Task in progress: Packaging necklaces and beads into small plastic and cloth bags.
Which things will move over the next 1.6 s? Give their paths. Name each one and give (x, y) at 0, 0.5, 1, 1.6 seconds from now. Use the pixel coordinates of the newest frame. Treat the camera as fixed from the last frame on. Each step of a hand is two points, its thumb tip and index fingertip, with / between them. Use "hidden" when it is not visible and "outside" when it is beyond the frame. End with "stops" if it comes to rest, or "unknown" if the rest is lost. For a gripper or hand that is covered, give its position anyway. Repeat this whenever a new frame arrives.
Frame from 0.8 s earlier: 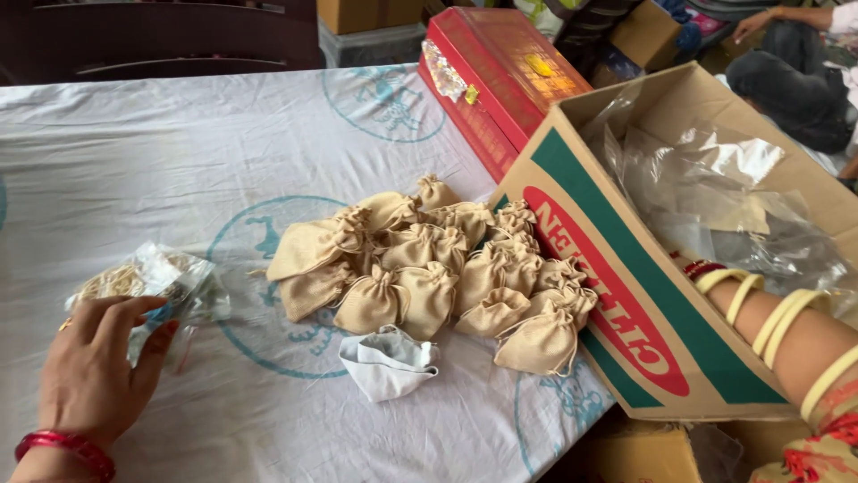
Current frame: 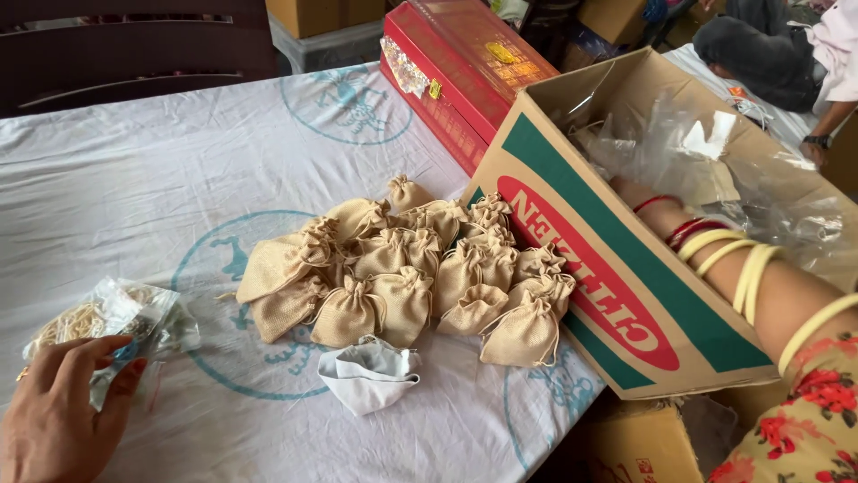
bunch of clear plastic bags and cream cloth pouches: (690, 172) (678, 146) (668, 132) (689, 153)
left hand: (137, 367)/(117, 341) (144, 350)/(132, 326) (164, 352)/(151, 324) (174, 355)/(163, 329)
right hand: (600, 183)/(590, 163) (680, 133)/(706, 51) (703, 103)/(717, 71) (724, 118)/(743, 88)

